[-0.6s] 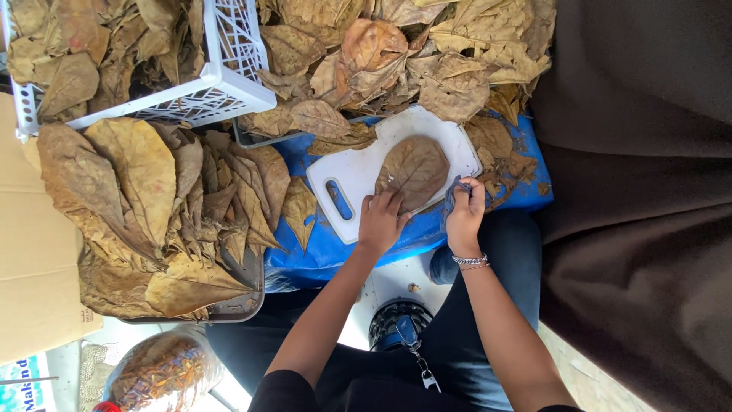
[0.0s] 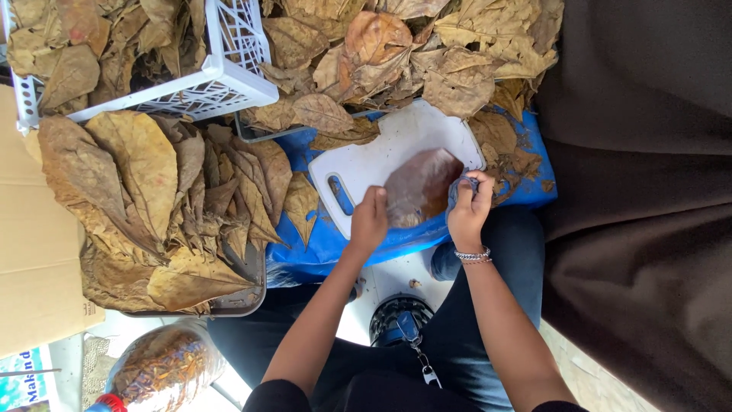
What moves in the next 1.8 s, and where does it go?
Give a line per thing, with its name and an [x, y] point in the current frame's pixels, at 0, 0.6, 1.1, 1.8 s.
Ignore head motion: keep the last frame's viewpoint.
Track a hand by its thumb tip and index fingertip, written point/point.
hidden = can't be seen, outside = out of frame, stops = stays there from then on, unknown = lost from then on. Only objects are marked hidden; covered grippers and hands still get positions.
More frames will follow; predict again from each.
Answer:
brown oval dried leaf: [421, 187] [402, 173] [398, 176] [411, 173]
small blue-gray cloth: [461, 189] [387, 211] hidden hidden
left hand: [382, 191]/[387, 201] [386, 205]/[377, 176] [383, 197]/[379, 195] [384, 201]/[380, 208]
right hand: [470, 178]/[465, 179] [385, 208]/[383, 194] [422, 164]/[425, 152] [375, 190]/[374, 180]

